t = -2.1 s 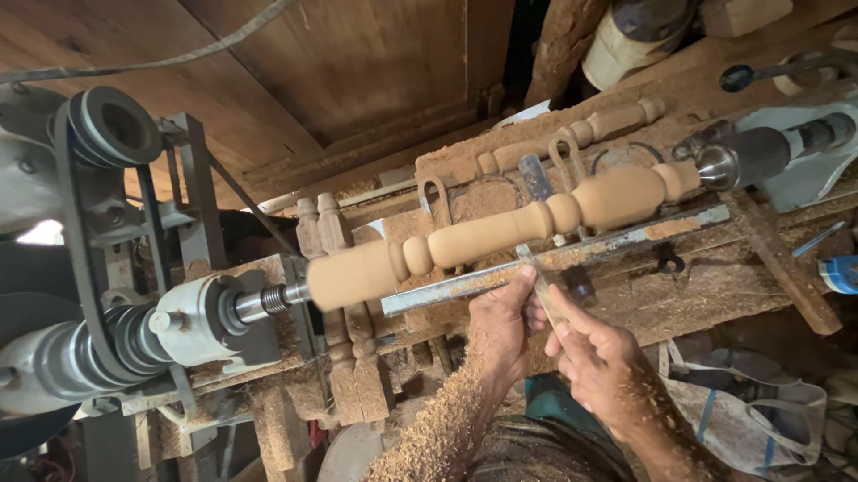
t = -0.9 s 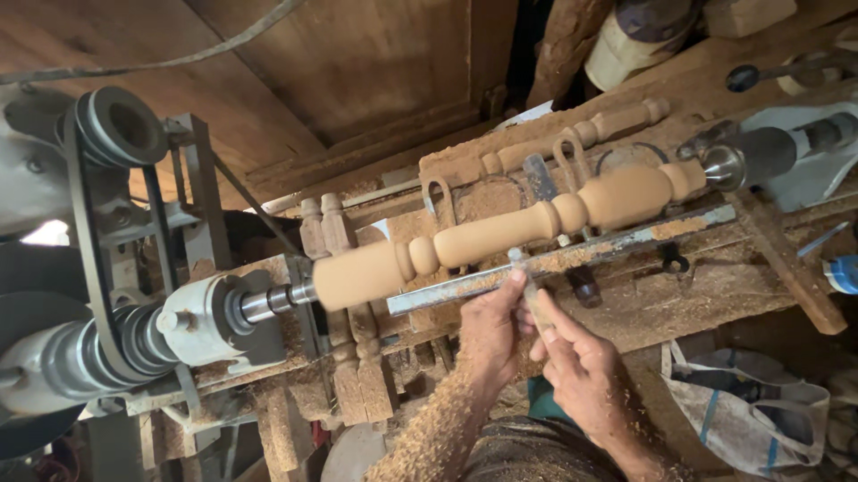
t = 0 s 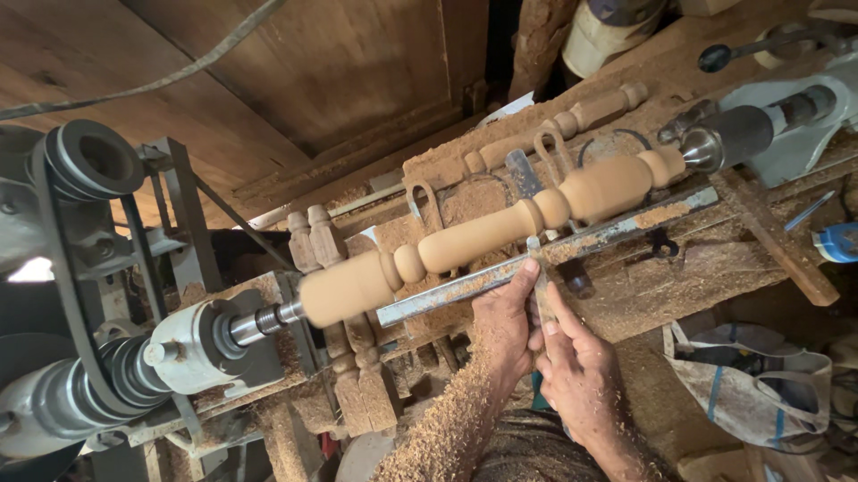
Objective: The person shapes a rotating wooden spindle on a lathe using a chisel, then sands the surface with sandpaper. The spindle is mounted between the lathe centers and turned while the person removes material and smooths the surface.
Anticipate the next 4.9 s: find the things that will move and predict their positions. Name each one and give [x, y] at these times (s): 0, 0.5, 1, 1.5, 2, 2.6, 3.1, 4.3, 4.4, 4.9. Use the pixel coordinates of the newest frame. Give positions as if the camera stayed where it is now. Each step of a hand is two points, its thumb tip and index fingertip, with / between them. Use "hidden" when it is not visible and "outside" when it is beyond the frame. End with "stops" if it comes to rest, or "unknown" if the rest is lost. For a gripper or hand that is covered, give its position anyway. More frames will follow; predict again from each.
flat metal turning chisel: [543, 291] [537, 288] [525, 294] [505, 300] [526, 302] [553, 296] [552, 298] [524, 302] [520, 305] [502, 314]
left hand: [528, 265]/[538, 288] [519, 270]/[534, 284] [504, 275]/[520, 292] [484, 283]/[499, 300] [506, 282]/[521, 305] [536, 271]/[553, 292] [538, 271]/[551, 298] [505, 283]/[520, 303] [500, 285]/[515, 305] [481, 293]/[496, 311]
right hand: [548, 329]/[545, 288] [555, 327]/[544, 291] [546, 330]/[529, 297] [528, 340]/[512, 303] [544, 341]/[533, 301] [563, 332]/[561, 290] [559, 333]/[562, 292] [545, 340]/[534, 301] [540, 341]/[527, 303] [524, 349]/[510, 311]

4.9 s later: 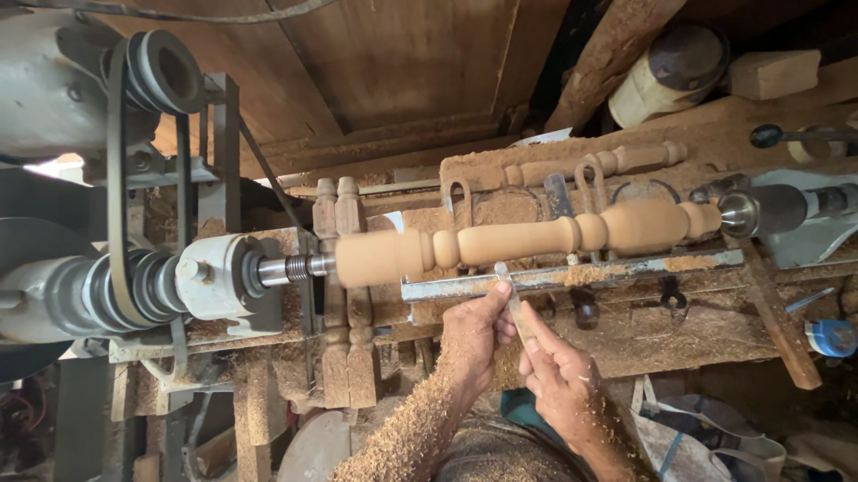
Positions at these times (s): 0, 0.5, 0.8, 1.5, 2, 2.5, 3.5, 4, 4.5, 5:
flat metal turning chisel: [517, 311] [519, 309] [539, 307] [565, 309] [564, 309] [556, 305] [517, 309] [510, 312] [541, 306] [556, 306]
left hand: [503, 287]/[512, 307] [505, 288]/[515, 310] [526, 284]/[534, 306] [558, 284]/[565, 303] [556, 283]/[563, 300] [545, 282]/[555, 300] [505, 287]/[514, 307] [496, 290]/[505, 308] [528, 283]/[536, 304] [547, 281]/[551, 299]
right hand: [530, 347]/[524, 311] [530, 347]/[525, 311] [550, 345]/[548, 308] [566, 341]/[571, 304] [562, 341]/[568, 304] [564, 342]/[562, 303] [529, 347]/[524, 311] [520, 347]/[515, 311] [548, 343]/[549, 306] [562, 340]/[564, 304]

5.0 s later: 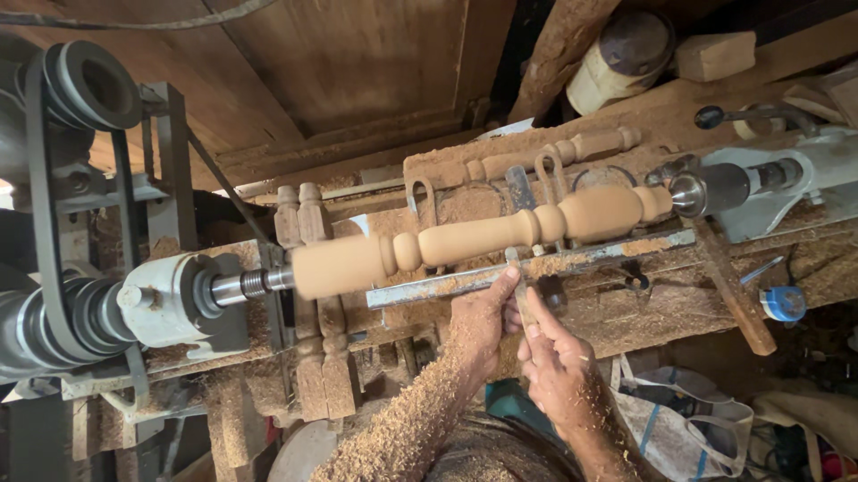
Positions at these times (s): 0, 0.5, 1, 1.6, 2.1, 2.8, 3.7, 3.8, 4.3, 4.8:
flat metal turning chisel: [523, 297] [529, 300] [527, 301] [527, 296] [516, 296] [494, 308] [522, 299] [520, 299] [505, 301] [492, 303]
left hand: [512, 273]/[518, 291] [520, 272]/[526, 288] [520, 274]/[525, 290] [514, 273]/[522, 286] [502, 275]/[511, 289] [478, 282]/[489, 297] [509, 279]/[518, 292] [505, 279]/[515, 293] [489, 283]/[497, 297] [477, 286]/[485, 300]
right hand: [531, 331]/[531, 295] [529, 329]/[535, 292] [524, 330]/[534, 293] [534, 327]/[531, 292] [525, 329]/[520, 294] [501, 342]/[499, 296] [527, 328]/[522, 292] [524, 327]/[519, 290] [512, 332]/[505, 296] [500, 335]/[494, 298]

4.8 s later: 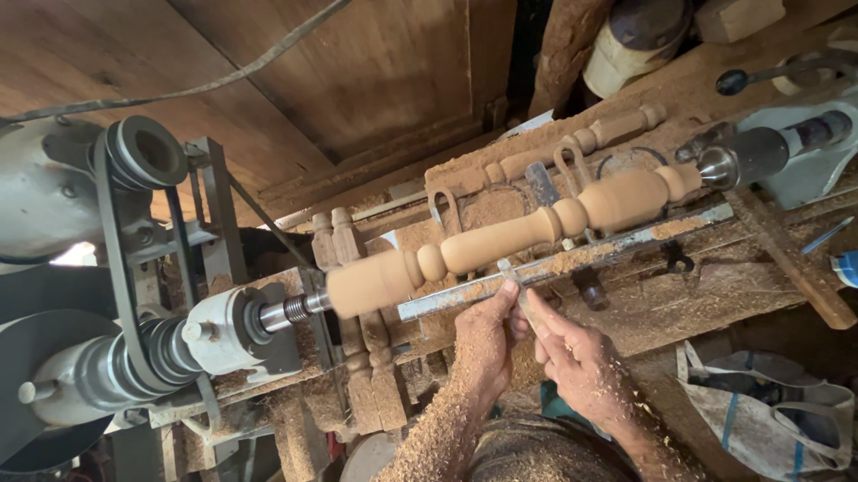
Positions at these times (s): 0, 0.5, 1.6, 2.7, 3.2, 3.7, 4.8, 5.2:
flat metal turning chisel: [526, 303] [507, 308] [557, 294] [550, 294] [536, 298] [525, 302] [498, 307] [518, 302]
left hand: [508, 288]/[518, 301] [488, 294]/[500, 306] [542, 275]/[553, 286] [534, 277]/[542, 287] [517, 283]/[527, 294] [506, 287]/[516, 297] [481, 296]/[493, 308] [501, 289]/[512, 301]
right hand: [538, 334]/[528, 297] [520, 343]/[510, 301] [564, 323]/[561, 288] [563, 322]/[553, 285] [550, 327]/[539, 290] [539, 330]/[527, 294] [517, 341]/[502, 301] [533, 332]/[519, 299]

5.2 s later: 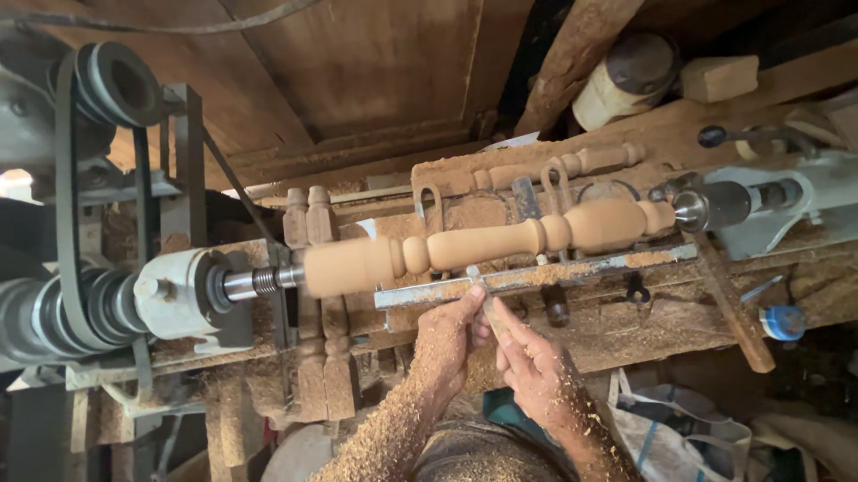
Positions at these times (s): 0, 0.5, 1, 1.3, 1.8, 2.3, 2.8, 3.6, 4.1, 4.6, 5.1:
flat metal turning chisel: [491, 308] [502, 307] [513, 307] [517, 304] [527, 302] [533, 303] [531, 303] [533, 302] [522, 304] [503, 308] [489, 311]
left hand: [476, 293]/[485, 306] [489, 290]/[496, 306] [498, 288]/[506, 305] [504, 286]/[513, 305] [513, 284]/[521, 304] [521, 283]/[528, 301] [526, 281]/[532, 301] [521, 281]/[528, 299] [505, 284]/[514, 298] [486, 288]/[497, 304] [471, 292]/[481, 307]
right hand: [501, 339]/[492, 305] [514, 339]/[508, 304] [523, 339]/[520, 302] [528, 335]/[526, 300] [536, 332]/[532, 298] [539, 330]/[541, 296] [531, 330]/[538, 296] [539, 332]/[536, 297] [529, 330]/[522, 295] [515, 339]/[507, 303] [501, 342]/[493, 304]

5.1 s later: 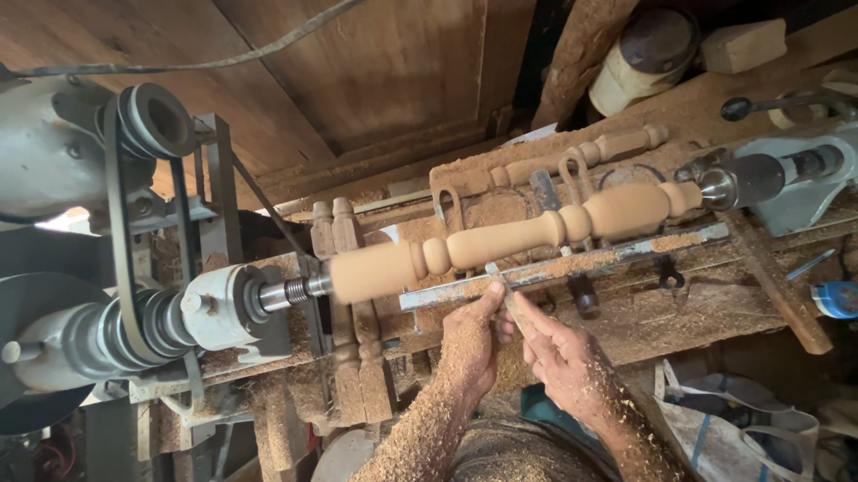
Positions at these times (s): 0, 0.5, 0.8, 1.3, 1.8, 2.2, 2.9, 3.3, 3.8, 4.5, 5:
flat metal turning chisel: [515, 307] [495, 320] [560, 381] [565, 331] [522, 304] [514, 286] [524, 278] [536, 273] [551, 268] [574, 264] [481, 359]
left hand: [494, 289]/[506, 303] [481, 306]/[493, 324] [556, 400]/[553, 390] [555, 372]/[532, 339] [490, 288]/[505, 293] [489, 277]/[511, 295] [501, 273]/[523, 292] [511, 269]/[534, 289] [532, 264]/[552, 283] [554, 258]/[573, 279] [494, 348]/[508, 357]
right hand: [529, 337]/[519, 299] [513, 354]/[502, 312] [589, 339]/[575, 318] [591, 354]/[550, 323] [536, 327]/[526, 284] [530, 310]/[521, 279] [544, 296]/[533, 269] [555, 290]/[544, 263] [576, 287]/[563, 260] [600, 279]/[587, 253] [575, 346]/[571, 321]

